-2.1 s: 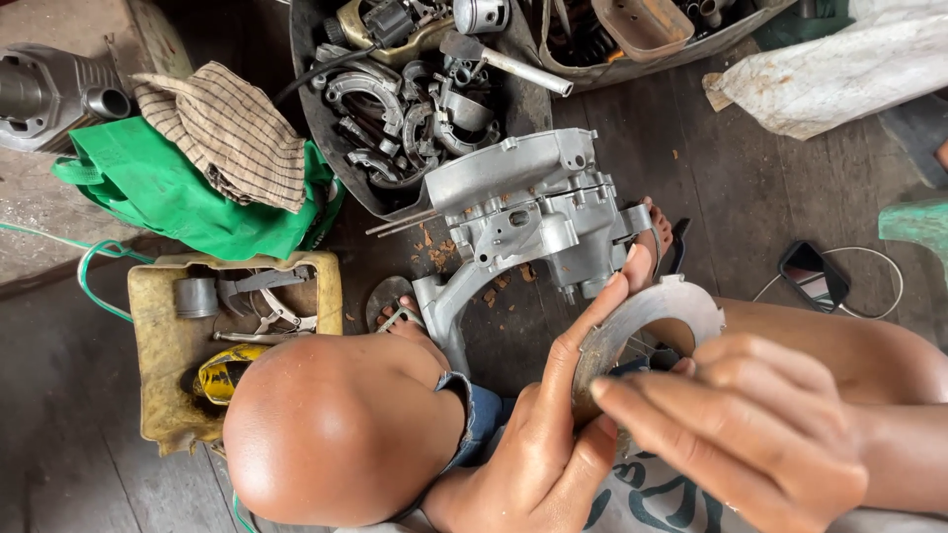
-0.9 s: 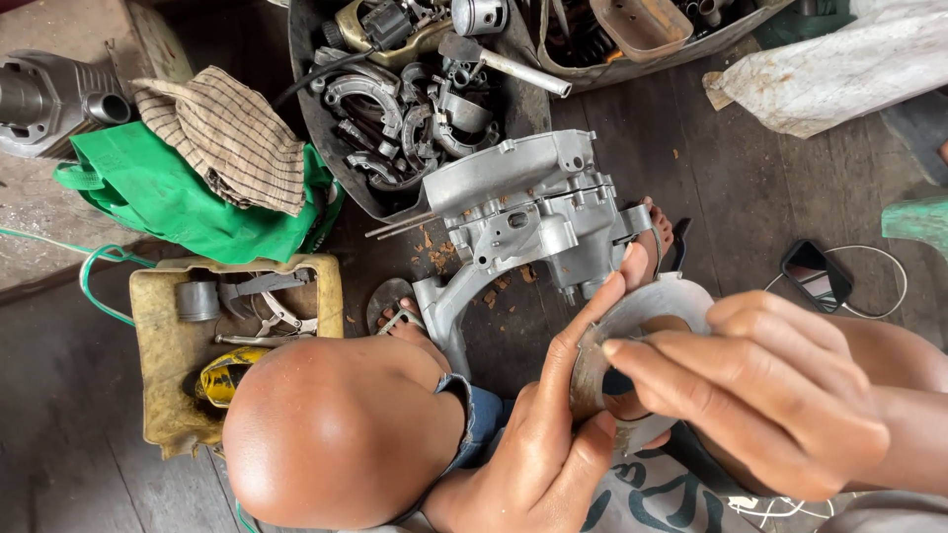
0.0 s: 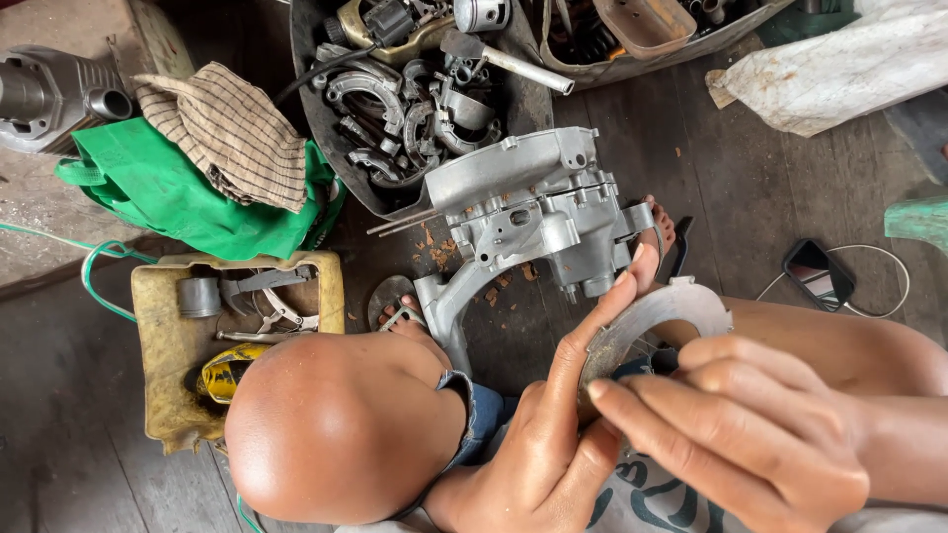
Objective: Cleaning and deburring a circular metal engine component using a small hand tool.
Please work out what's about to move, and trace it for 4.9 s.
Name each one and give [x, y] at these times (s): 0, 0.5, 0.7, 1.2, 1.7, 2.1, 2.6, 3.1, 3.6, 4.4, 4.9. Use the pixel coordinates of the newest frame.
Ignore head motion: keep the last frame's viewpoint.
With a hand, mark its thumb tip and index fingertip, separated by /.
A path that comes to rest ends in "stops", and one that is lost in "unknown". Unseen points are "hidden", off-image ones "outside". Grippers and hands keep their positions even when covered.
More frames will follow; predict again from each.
flat tabbed metal ring plate: [653, 366] [656, 369] [655, 368] [658, 366] [660, 366] [662, 368] [663, 367] [663, 364] [665, 368] [667, 371] [672, 374]
left hand: [607, 427]/[631, 284] [608, 429]/[632, 288] [601, 432]/[623, 287] [604, 429]/[627, 286] [608, 428]/[627, 287] [608, 428]/[629, 284] [631, 447]/[650, 284] [623, 439]/[640, 274] [611, 445]/[633, 284] [615, 443]/[646, 285] [627, 440]/[649, 284]
right hand: [624, 415]/[620, 386] [628, 408]/[625, 382] [633, 398]/[627, 366] [640, 410]/[638, 377] [637, 407]/[639, 371] [636, 409]/[627, 383] [648, 422]/[651, 385] [650, 413]/[640, 386] [655, 430]/[638, 395] [648, 423]/[630, 396] [646, 424]/[626, 405]

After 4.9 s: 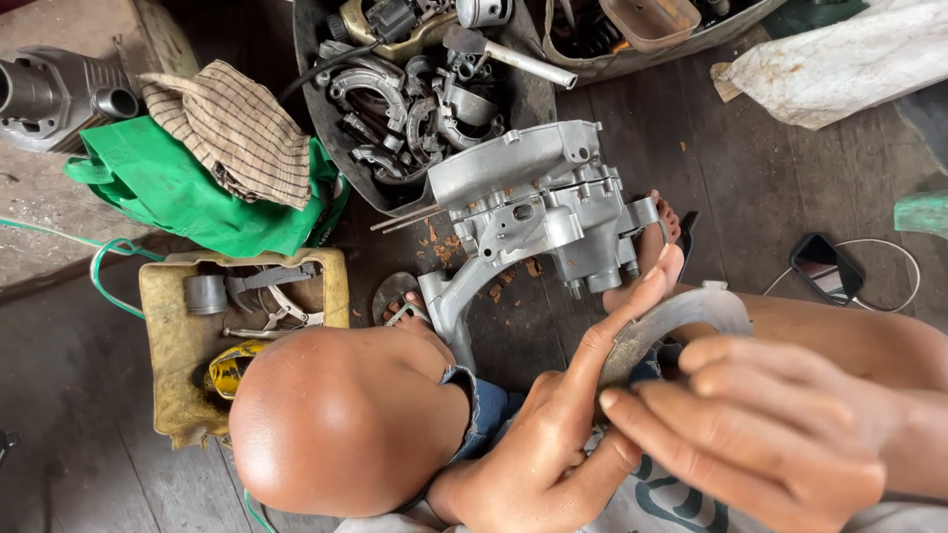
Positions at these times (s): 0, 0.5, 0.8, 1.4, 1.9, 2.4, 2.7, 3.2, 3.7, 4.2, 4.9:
flat tabbed metal ring plate: [674, 367] [672, 367] [673, 368] [677, 367] [676, 367] [681, 374] [676, 371] [701, 407] [712, 410] [688, 348] [640, 283]
thin metal scraper blade: hidden hidden hidden hidden hidden hidden hidden [914, 270] [856, 245] [777, 283] [736, 232]
left hand: [629, 434]/[650, 276] [623, 436]/[648, 273] [630, 435]/[646, 271] [627, 436]/[645, 275] [626, 434]/[645, 280] [622, 445]/[651, 281] [626, 443]/[663, 293] [662, 459]/[682, 313] [671, 471]/[686, 327] [659, 367]/[653, 270] [534, 270]/[585, 205]
right hand: [649, 418]/[628, 399] [660, 421]/[637, 392] [661, 426]/[635, 401] [662, 422]/[643, 391] [667, 434]/[642, 400] [664, 444]/[638, 407] [663, 431]/[661, 389] [915, 209]/[912, 206] [875, 233]/[890, 225] [799, 282]/[755, 270] [671, 254]/[671, 251]

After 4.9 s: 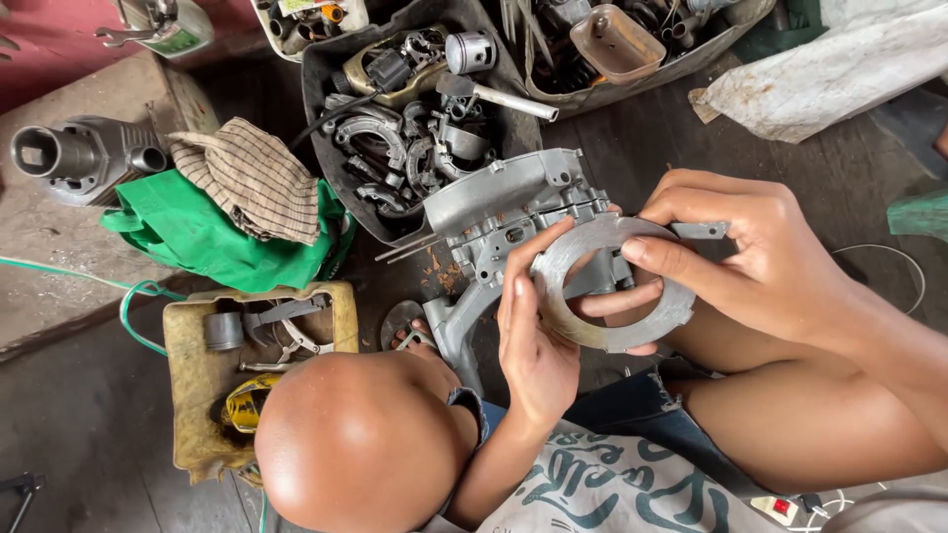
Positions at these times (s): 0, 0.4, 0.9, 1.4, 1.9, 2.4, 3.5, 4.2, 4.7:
flat tabbed metal ring plate: [613, 283] [607, 310] [676, 421] [699, 465] [780, 531] [694, 414] [502, 217] [480, 194] [500, 194]
thin metal scraper blade: [693, 231] [701, 265] [810, 390] [870, 345] [946, 445] hidden hidden [458, 191] [476, 188]
left hand: [516, 275]/[562, 217] [500, 295]/[546, 229] [643, 486]/[653, 333] [642, 505]/[678, 374] outside/[677, 415] [644, 462]/[580, 302] [507, 255]/[470, 140] [489, 224]/[455, 129] [509, 225]/[472, 130]
right hand: [638, 254]/[638, 252] [639, 285]/[646, 285] [747, 385]/[729, 389] [783, 398]/[902, 302] outside [929, 462]/outside [486, 232]/[484, 208] [474, 194]/[474, 178] [496, 188]/[499, 166]

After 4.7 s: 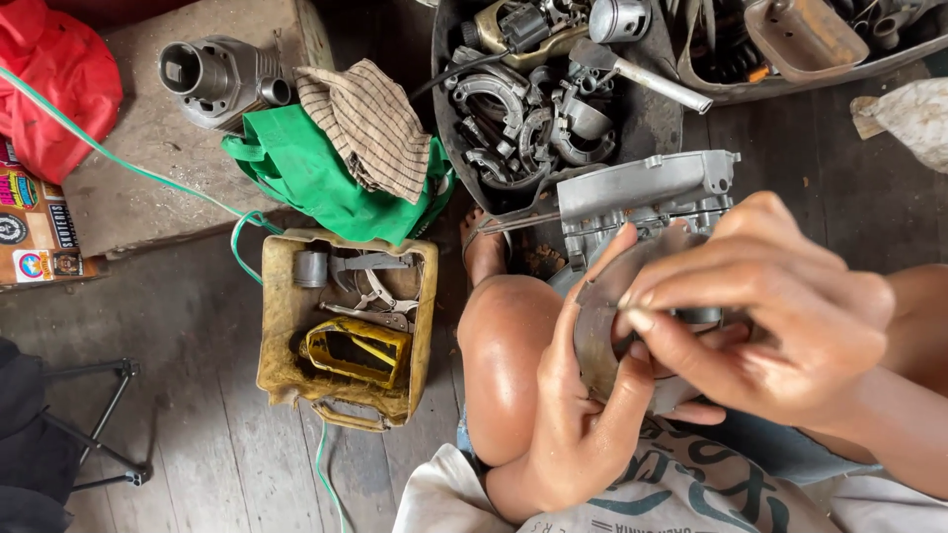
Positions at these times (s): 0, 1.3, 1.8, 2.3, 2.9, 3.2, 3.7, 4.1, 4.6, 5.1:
thin metal scraper blade: [616, 308] [618, 310] [613, 328] [615, 320] [611, 322] [612, 315] [605, 326] [607, 321] [609, 315] [597, 326]
left hand: [649, 360]/[622, 240] [646, 360]/[608, 253] [646, 362]/[606, 252] [646, 361]/[602, 251] [644, 353]/[598, 249] [643, 350]/[597, 247] [658, 351]/[611, 247] [658, 355]/[622, 242] [661, 354]/[616, 234] [655, 344]/[615, 237]
right hand: [638, 309]/[652, 294] [639, 304]/[655, 294] [621, 326]/[645, 322] [621, 323]/[646, 321] [626, 316]/[642, 310] [626, 312]/[639, 305] [621, 332]/[633, 329] [619, 351]/[633, 340] [620, 323]/[635, 313] [613, 323]/[625, 315]

